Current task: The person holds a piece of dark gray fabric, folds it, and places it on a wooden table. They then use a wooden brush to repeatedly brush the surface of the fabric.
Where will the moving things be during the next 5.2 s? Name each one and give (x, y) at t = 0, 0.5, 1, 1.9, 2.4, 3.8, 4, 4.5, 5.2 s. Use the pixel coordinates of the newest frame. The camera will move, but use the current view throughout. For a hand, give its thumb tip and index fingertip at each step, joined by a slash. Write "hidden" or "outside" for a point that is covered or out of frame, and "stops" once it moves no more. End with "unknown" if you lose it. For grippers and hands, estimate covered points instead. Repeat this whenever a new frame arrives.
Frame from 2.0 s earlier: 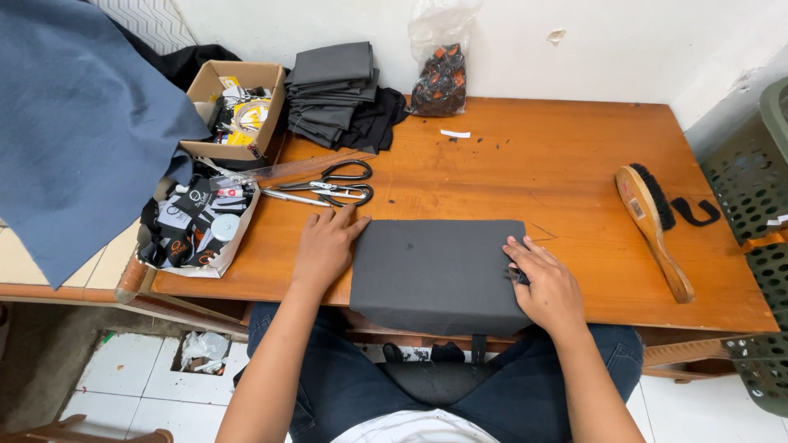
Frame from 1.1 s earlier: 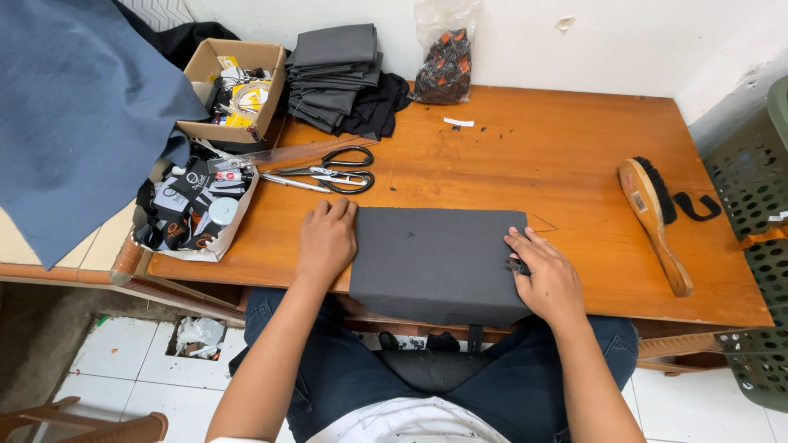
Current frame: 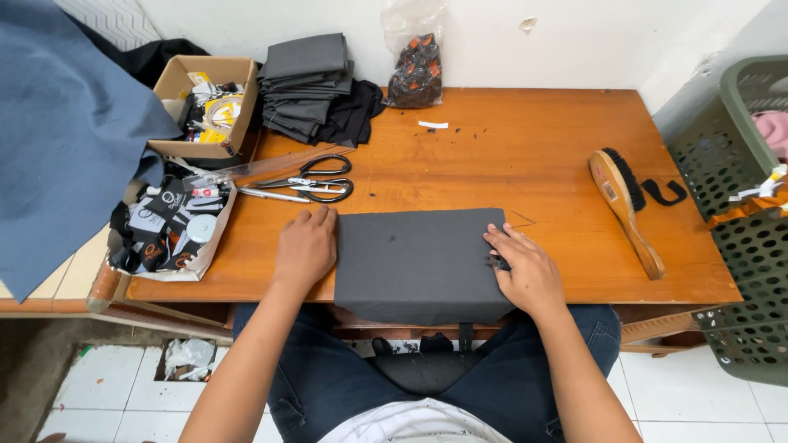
dark gray fabric piece: (419, 267) (427, 266) (419, 228) (407, 226) (414, 300) (425, 283) (422, 290) (424, 273) (423, 248)
black thread snips: (497, 261) (515, 242) (539, 217) (551, 230) stops
left hand: (329, 232)/(333, 210) (399, 251)/(394, 215) (384, 154)/(390, 128) (316, 304)/(320, 312) (308, 377)/(319, 366) (316, 188)/(317, 187) (336, 216)/(330, 213) (408, 260)/(419, 242) (399, 248)/(407, 245)
right hand: (494, 257)/(486, 241) (508, 240)/(500, 220) (535, 213)/(530, 196) (482, 308)/(464, 287) (539, 367)/(506, 347) (556, 221)/(555, 208) (517, 242)/(516, 236) (488, 238)/(498, 218) (319, 221)/(322, 218)

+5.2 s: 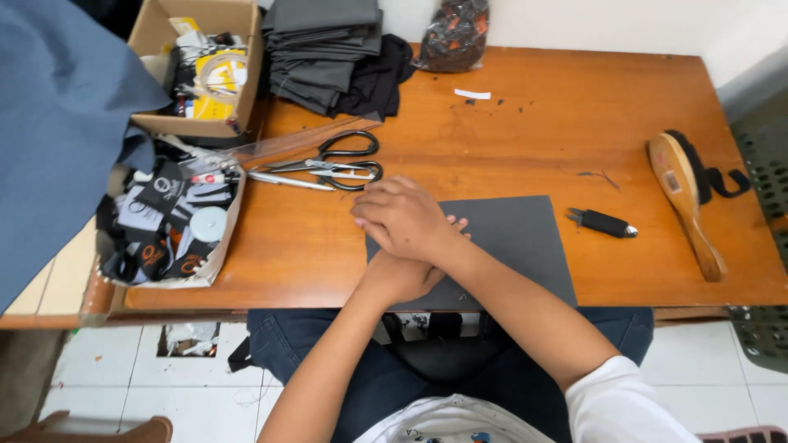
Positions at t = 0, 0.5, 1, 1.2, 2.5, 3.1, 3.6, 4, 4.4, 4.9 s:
dark gray fabric piece: (480, 256) (477, 248) (476, 258) (475, 248) (476, 259) (477, 260) (478, 258) (474, 262) (477, 280) (488, 285)
wooden brush: (683, 193) (689, 186) (564, 224) (499, 277) (439, 350) (478, 374) (616, 294) (591, 268) (503, 257) (471, 243)
left hand: (452, 257)/(458, 249) (462, 227)/(482, 205) (448, 217)/(474, 203) (444, 217)/(472, 204) (461, 237)/(472, 207) (460, 229)/(477, 202) (456, 224)/(460, 191) (454, 230)/(458, 198) (457, 258)/(425, 211) (396, 251)/(363, 196)
right hand: (355, 222)/(356, 216) (698, 211)/(724, 202) (610, 252)/(600, 241) (551, 291)/(536, 282) (466, 356)/(454, 347) (525, 389)/(508, 372) (642, 351)/(636, 317) (629, 319)/(618, 290) (543, 310)/(528, 286) (518, 292)/(496, 270)

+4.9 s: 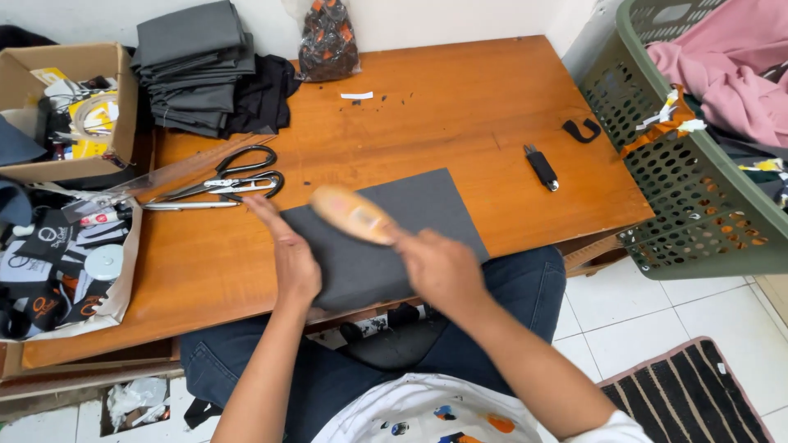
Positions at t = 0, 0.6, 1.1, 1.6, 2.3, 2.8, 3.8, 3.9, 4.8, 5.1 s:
wooden brush: (362, 219) (383, 256) (356, 250) (492, 173) (520, 159) (484, 168) (372, 213) (372, 203) (481, 160) (427, 173)
left hand: (280, 235)/(250, 198) (271, 240)/(279, 186) (219, 249)/(248, 192) (348, 232)/(312, 198) (339, 228)/(302, 197) (351, 241)/(319, 205) (358, 249)/(300, 197) (358, 247)/(301, 198) (367, 272)/(323, 209) (367, 273)/(311, 202)
right hand: (408, 250)/(386, 236) (431, 283)/(412, 275) (399, 285)/(385, 273) (508, 205)/(502, 185) (533, 202)/(528, 177) (506, 208)/(490, 184) (418, 241)/(394, 228) (416, 233)/(397, 222) (513, 190)/(499, 184) (463, 206)/(452, 191)

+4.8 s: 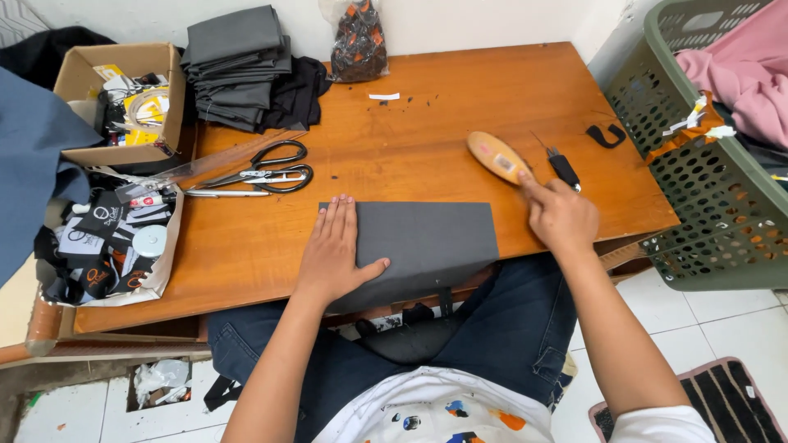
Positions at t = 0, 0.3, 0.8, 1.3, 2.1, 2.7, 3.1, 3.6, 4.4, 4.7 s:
dark gray fabric piece: (409, 256) (413, 254) (404, 259) (399, 259) (411, 256) (399, 231) (397, 220) (395, 219) (381, 211) (383, 210)
wooden brush: (505, 164) (452, 173) (370, 209) (357, 214) (554, 190) (541, 211) (469, 221) (445, 219) (546, 206) (454, 240)
left hand: (388, 265)/(350, 202) (388, 265)/(340, 194) (389, 266)/(312, 220) (389, 265)/(302, 218) (386, 257)/(329, 218) (370, 213)/(305, 182) (404, 224)/(388, 190) (397, 214)/(372, 185) (374, 196)/(345, 170) (375, 195)/(347, 169)
right hand: (535, 193)/(521, 187) (485, 206)/(475, 192) (413, 218)/(397, 212) (401, 230)/(389, 226) (571, 232)/(566, 212) (559, 265)/(553, 237) (502, 269)/(485, 257) (477, 259)/(463, 246) (566, 251)/(558, 232) (493, 279)/(477, 269)

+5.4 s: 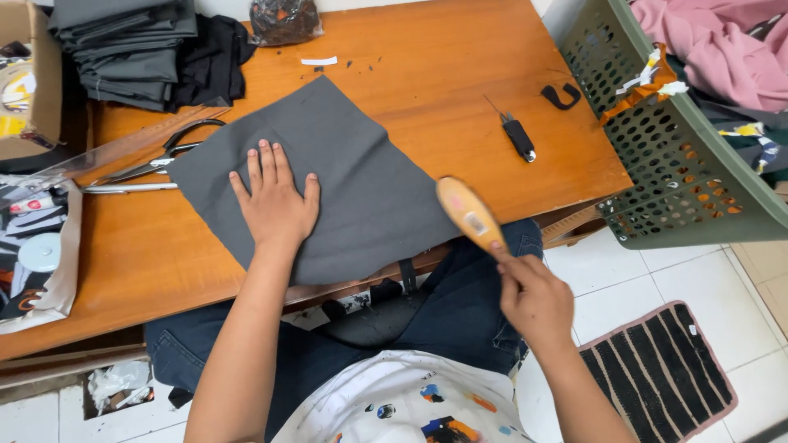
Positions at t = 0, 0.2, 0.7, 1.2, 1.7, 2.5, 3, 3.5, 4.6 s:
dark gray fabric piece: (320, 191) (322, 191) (322, 198) (316, 200) (313, 200) (305, 200) (308, 201) (311, 206) (314, 231)
wooden brush: (473, 219) (522, 209) (441, 197) (361, 189) (361, 163) (335, 119) (321, 116) (321, 129) (363, 149)
left hand: (311, 177)/(277, 150) (313, 177)/(279, 150) (318, 188)/(281, 158) (324, 196)/(285, 161) (323, 194)/(283, 161) (320, 195)/(282, 163) (320, 195)/(281, 164) (323, 202)/(289, 168) (330, 254)/(308, 201)
right hand: (502, 266)/(493, 257) (542, 259)/(537, 242) (472, 241)/(461, 228) (402, 232)/(382, 217) (397, 211)/(381, 193) (371, 161)/(348, 141) (358, 158)/(337, 137) (363, 164)/(341, 150) (408, 181)/(392, 173)

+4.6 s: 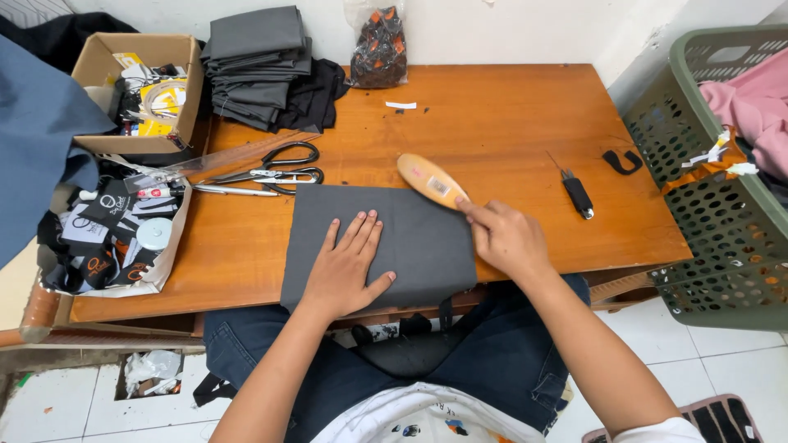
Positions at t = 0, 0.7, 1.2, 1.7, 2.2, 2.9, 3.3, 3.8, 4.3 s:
dark gray fabric piece: (382, 252) (384, 263) (380, 269) (378, 272) (398, 270) (413, 270) (374, 253) (364, 254) (339, 265)
wooden brush: (438, 186) (446, 179) (488, 148) (403, 175) (455, 160) (452, 185) (502, 168) (546, 192) (501, 229)
left hand: (394, 275)/(379, 225) (393, 314)/(397, 247) (394, 322)/(404, 258) (408, 327)/(418, 264) (429, 340)/(445, 281) (452, 306)/(472, 261) (416, 206)/(417, 191) (460, 259)/(449, 225) (435, 334)/(451, 272)
right hand: (476, 219)/(461, 210) (482, 217)/(468, 206) (510, 191)/(498, 172) (438, 213)/(416, 199) (486, 201)/(472, 191) (471, 230)/(468, 208) (482, 225)/(504, 192) (565, 235)/(571, 219) (535, 251)/(534, 237)

